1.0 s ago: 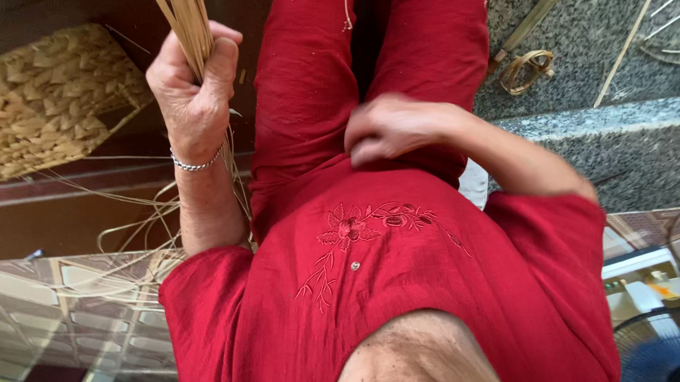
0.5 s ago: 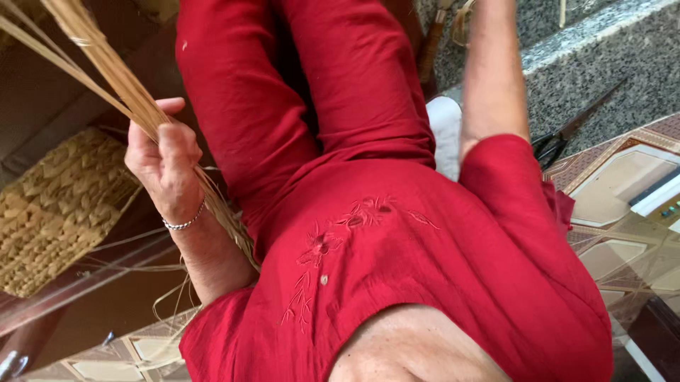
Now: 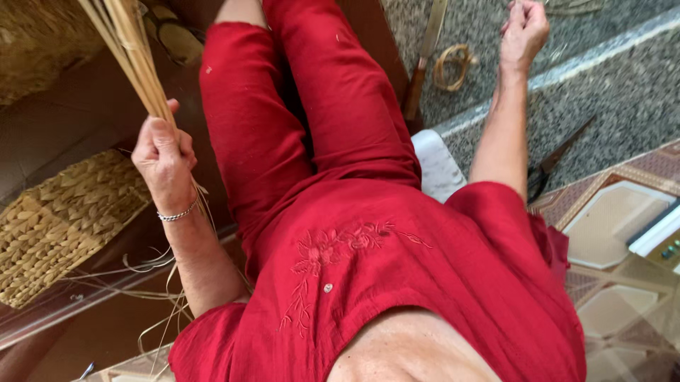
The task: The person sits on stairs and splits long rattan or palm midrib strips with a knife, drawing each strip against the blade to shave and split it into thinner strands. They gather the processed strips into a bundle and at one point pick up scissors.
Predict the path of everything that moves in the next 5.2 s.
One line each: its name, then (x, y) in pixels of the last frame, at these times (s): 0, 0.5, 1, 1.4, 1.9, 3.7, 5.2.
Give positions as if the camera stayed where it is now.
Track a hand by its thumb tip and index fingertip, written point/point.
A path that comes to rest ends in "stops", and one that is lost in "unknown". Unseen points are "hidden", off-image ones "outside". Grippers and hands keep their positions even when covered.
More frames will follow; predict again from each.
bundle of thin rattan strands: (202, 204) (192, 275) (220, 281) (214, 281) (191, 256) stops
long single rattan strip: outside outside outside (260, 23) (86, 132) (221, 193) (171, 209)
black-handled scissors: (549, 163) (549, 163) (549, 163) (549, 163) (549, 163) (527, 150) (373, 121)
left hand: (157, 118)/(175, 104) (155, 142)/(151, 132) (207, 214)/(200, 219) (218, 214)/(185, 219) (170, 186)/(134, 182) (309, 91)/(308, 77) (322, 72)/(320, 72)
right hand: outside outside outside outside (260, 53)/(252, 56) (525, 139)/(539, 136) (381, 141)/(361, 80)

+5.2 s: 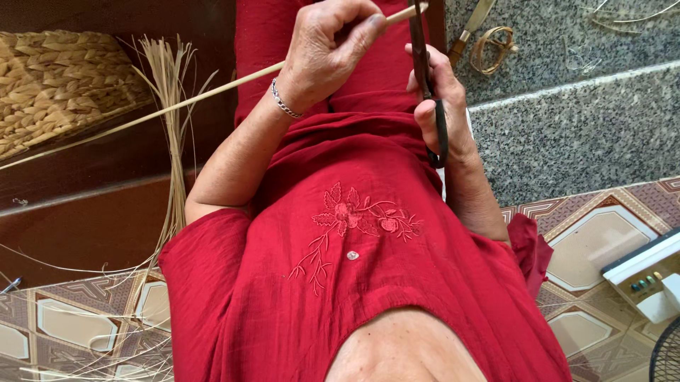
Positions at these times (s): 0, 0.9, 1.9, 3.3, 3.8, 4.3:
long single rattan strip: (197, 99) (200, 116) (204, 119) (188, 114) (182, 106) (190, 110)
black-handled scissors: (425, 80) (414, 83) (410, 80) (554, 179) stops
wooden-handled knife: (466, 34) (466, 34) (466, 34) hidden (482, 44) (404, 83)
left hand: (381, 20)/(379, 20) (379, 38)/(378, 32) (376, 40)/(374, 42) (329, 39)/(328, 41) (350, 38)/(356, 37) (364, 52)/(361, 58)
right hand: (423, 106)/(412, 45) (400, 92)/(402, 68) (400, 79)/(401, 62) unknown

